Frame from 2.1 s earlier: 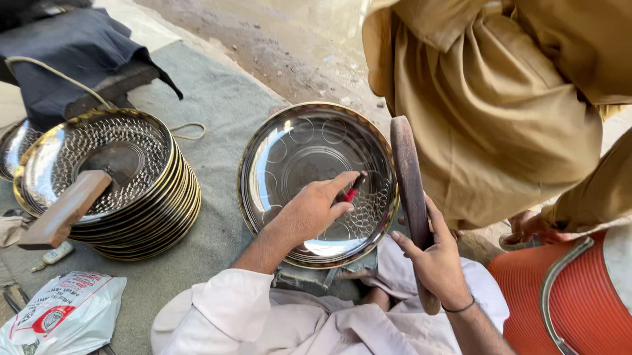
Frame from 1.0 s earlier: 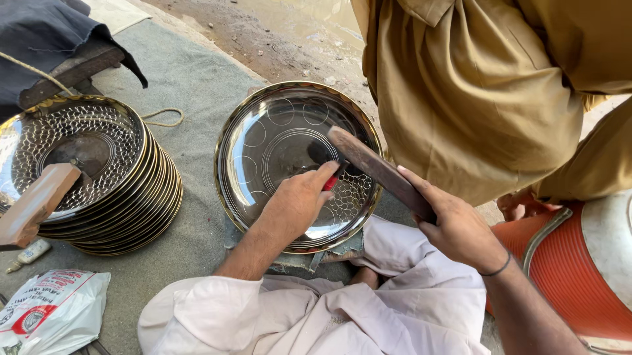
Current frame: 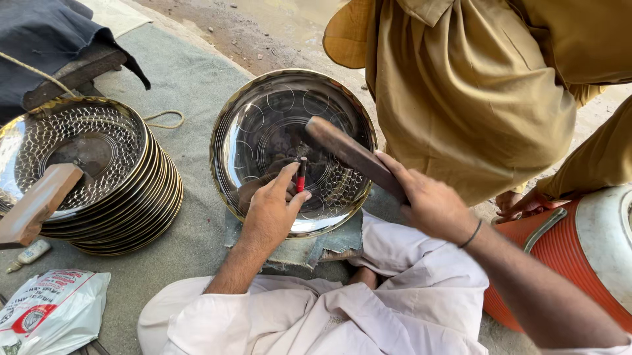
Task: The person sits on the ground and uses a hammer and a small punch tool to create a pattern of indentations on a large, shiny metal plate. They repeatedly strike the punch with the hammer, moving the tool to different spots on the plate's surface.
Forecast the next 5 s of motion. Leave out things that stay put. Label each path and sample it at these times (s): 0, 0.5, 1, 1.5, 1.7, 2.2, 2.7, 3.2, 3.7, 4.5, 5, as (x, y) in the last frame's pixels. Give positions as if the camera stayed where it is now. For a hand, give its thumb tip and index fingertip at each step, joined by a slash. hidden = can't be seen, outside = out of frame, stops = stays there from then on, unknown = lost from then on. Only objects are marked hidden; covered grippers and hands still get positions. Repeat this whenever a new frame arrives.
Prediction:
dark wooden mallet stick: (383, 176) (390, 171) (414, 192) (362, 141) (362, 137) (423, 225) (426, 190) (365, 140) (404, 153) (384, 150) (405, 171)
small metal punch with red grip: (301, 179) (308, 184) (315, 194) (288, 191) (290, 190) (331, 201) (301, 183) (281, 195) (300, 187) (301, 186) (316, 188)
left hand: (307, 194)/(296, 164) (312, 199)/(304, 166) (317, 210)/(316, 177) (300, 198)/(278, 176) (303, 199)/(284, 176) (330, 214)/(343, 186) (310, 199)/(298, 169) (297, 201)/(277, 190) (310, 203)/(297, 178) (310, 202)/(296, 171) (323, 200)/(316, 167)
right hand: (402, 206)/(382, 149) (406, 196)/(374, 145) (419, 222)/(409, 165) (384, 160)/(342, 111) (391, 161)/(340, 110) (439, 265)/(425, 202) (425, 219)/(431, 161) (377, 146)/(316, 121) (418, 167)/(366, 137) (407, 183)/(370, 122) (436, 193)/(384, 148)

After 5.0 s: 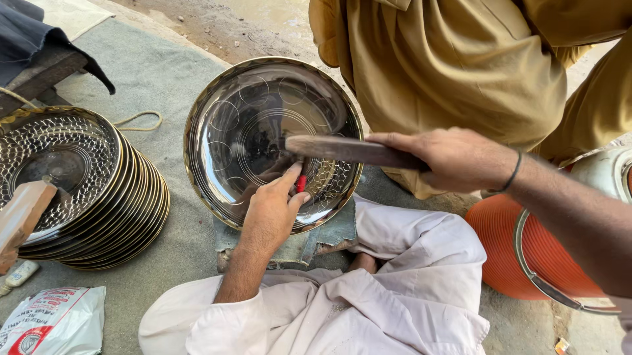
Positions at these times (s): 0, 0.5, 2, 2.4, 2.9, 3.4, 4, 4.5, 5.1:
dark wooden mallet stick: (390, 156) (336, 123) (426, 243) (378, 124) (335, 117) (370, 115) (426, 167) (366, 117) (393, 114)
small metal punch with red grip: (301, 181) (277, 189) (316, 186) (284, 186) (279, 193) (291, 181) (300, 181) (284, 192) (295, 182)
left hand: (309, 193)/(298, 159) (293, 194)/(270, 177) (322, 197)/(323, 170) (300, 196)/(276, 170) (294, 196)/(268, 184) (307, 192)/(288, 171) (316, 194)/(299, 169) (302, 193)/(279, 189) (311, 192)/(295, 178)
right hand: (423, 176)/(366, 134) (369, 134)/(303, 91) (427, 273)/(435, 216) (396, 163)/(380, 98) (353, 120)/(276, 99) (396, 125)/(324, 101) (439, 201)/(414, 133) (347, 124)/(303, 122) (399, 118)/(339, 112)

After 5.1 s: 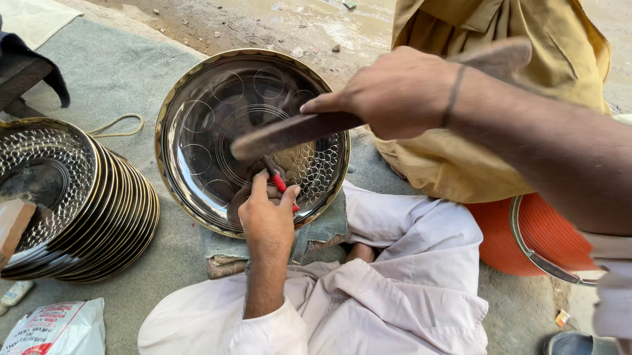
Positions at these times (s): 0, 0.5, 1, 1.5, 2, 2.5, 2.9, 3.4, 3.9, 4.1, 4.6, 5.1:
dark wooden mallet stick: (370, 103) (365, 99) (303, 95) (382, 108) (439, 240) (439, 231) (422, 214) (327, 126) (409, 144) (425, 173) (447, 214) (426, 239)
small metal punch with red grip: (278, 181) (283, 183) (276, 186) (299, 172) (325, 178) (331, 191) (313, 174) (283, 180) (306, 168) (322, 172) (328, 182) (327, 180)
left hand: (296, 190)/(278, 177) (301, 190)/(282, 174) (294, 188)/(275, 185) (317, 185)/(302, 162) (324, 193)/(328, 158) (325, 204)/(340, 176) (314, 188)/(314, 156) (299, 184)/(270, 168) (317, 181)/(302, 150) (326, 187)/(323, 154) (326, 196)/(332, 167) (326, 193)/(336, 162)
right hand: (376, 106)/(314, 106) (386, 129)/(335, 70) (323, 102)/(232, 72) (414, 142)/(374, 87) (423, 262)/(440, 211) (425, 249)/(446, 199) (416, 241)/(425, 182) (346, 144)/(291, 77) (430, 170)/(377, 115) (443, 201)/(407, 138) (425, 246)/(451, 201) (419, 266)/(432, 213)

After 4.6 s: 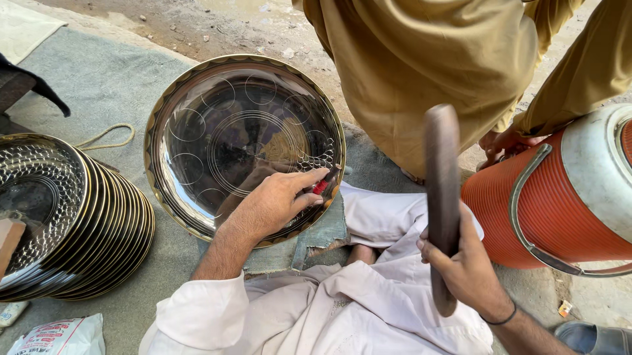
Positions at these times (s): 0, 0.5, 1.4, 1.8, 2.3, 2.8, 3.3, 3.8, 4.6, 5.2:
dark wooden mallet stick: (442, 210) (423, 236) (403, 160) (407, 173) (434, 218) (416, 179) (419, 165) (425, 162) (394, 154) (409, 117)
small metal punch with red grip: (321, 185) (320, 183) (298, 170) (313, 173) (324, 180) (310, 169) (311, 169) (311, 170) (267, 173) (272, 169)
left hand: (319, 200)/(324, 170) (320, 196)/(328, 164) (309, 183)/(295, 154) (317, 186)/(315, 157) (318, 190)/(329, 163) (313, 183)/(309, 152) (309, 182)/(309, 154) (310, 184)/(312, 154) (280, 178)/(253, 158) (284, 173)/(262, 152)
right hand: (423, 243)/(446, 196) (417, 263)/(427, 210) (416, 190)/(390, 127) (412, 199)/(394, 131) (424, 247)/(439, 196) (421, 206)/(408, 141) (412, 202)/(423, 135) (416, 202)/(432, 139) (404, 155)/(355, 121) (391, 126)/(344, 108)

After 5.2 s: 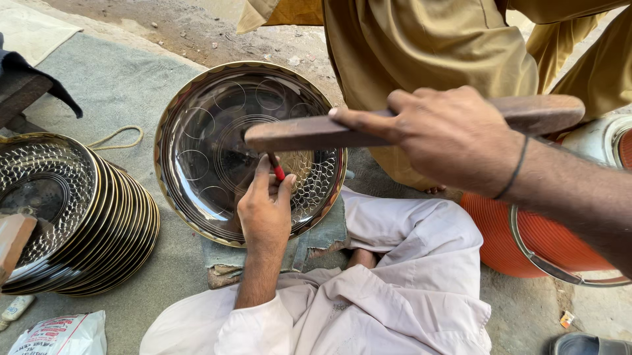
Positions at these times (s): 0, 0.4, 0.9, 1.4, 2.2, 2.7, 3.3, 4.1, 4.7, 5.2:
dark wooden mallet stick: (415, 125) (420, 160) (416, 201) (409, 211) (405, 140) (415, 168) (417, 181) (398, 137) (409, 243) (406, 234)
small metal punch with red grip: (278, 172) (305, 169) (311, 174) (315, 176) (283, 164) (297, 167) (299, 167) (272, 178) (313, 191) (296, 171)
left hand: (290, 176)/(269, 155) (308, 178)/(301, 149) (310, 185)/(319, 152) (310, 189)/(323, 162) (292, 175)/(275, 148) (301, 178)/(293, 146) (299, 181)/(300, 147) (282, 181)/(262, 159) (305, 200)/(322, 181) (294, 184)/(300, 151)
right hand: (396, 134)/(351, 114) (428, 190)/(391, 133) (414, 237)/(417, 176) (404, 237)/(408, 183) (387, 150)/(352, 108) (425, 191)/(391, 141) (416, 212)/(411, 150) (402, 153)/(342, 118) (401, 267)/(424, 217) (403, 262)/(413, 207)

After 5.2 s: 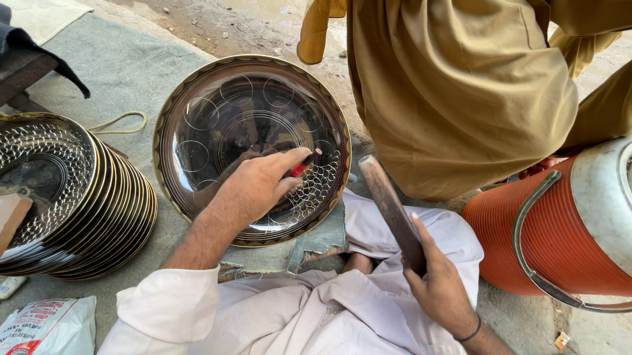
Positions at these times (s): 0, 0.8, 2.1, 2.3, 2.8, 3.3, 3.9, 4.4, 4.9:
dark wooden mallet stick: (407, 239) (363, 134) (401, 198) (383, 162) (388, 187) (389, 208) (303, 130) (323, 137) (402, 169)
small metal punch with red grip: (300, 168) (265, 174) (290, 184) (261, 189) (292, 184) (300, 194) (254, 198) (257, 197) (296, 182)
left hand: (297, 181)/(305, 147) (280, 181)/(260, 160) (294, 195)/(290, 164) (275, 195)/(253, 173) (295, 193)/(293, 162) (302, 206)/(307, 176) (271, 201)/(250, 191) (275, 196)/(249, 184) (302, 197)/(293, 163)
right hand: (402, 267)/(416, 212) (381, 155)/(333, 99) (408, 221)/(389, 165) (382, 172)/(333, 137) (389, 208)/(377, 152) (395, 234)/(396, 186) (324, 146)/(265, 107) (321, 142)/(251, 121) (411, 199)/(382, 137)

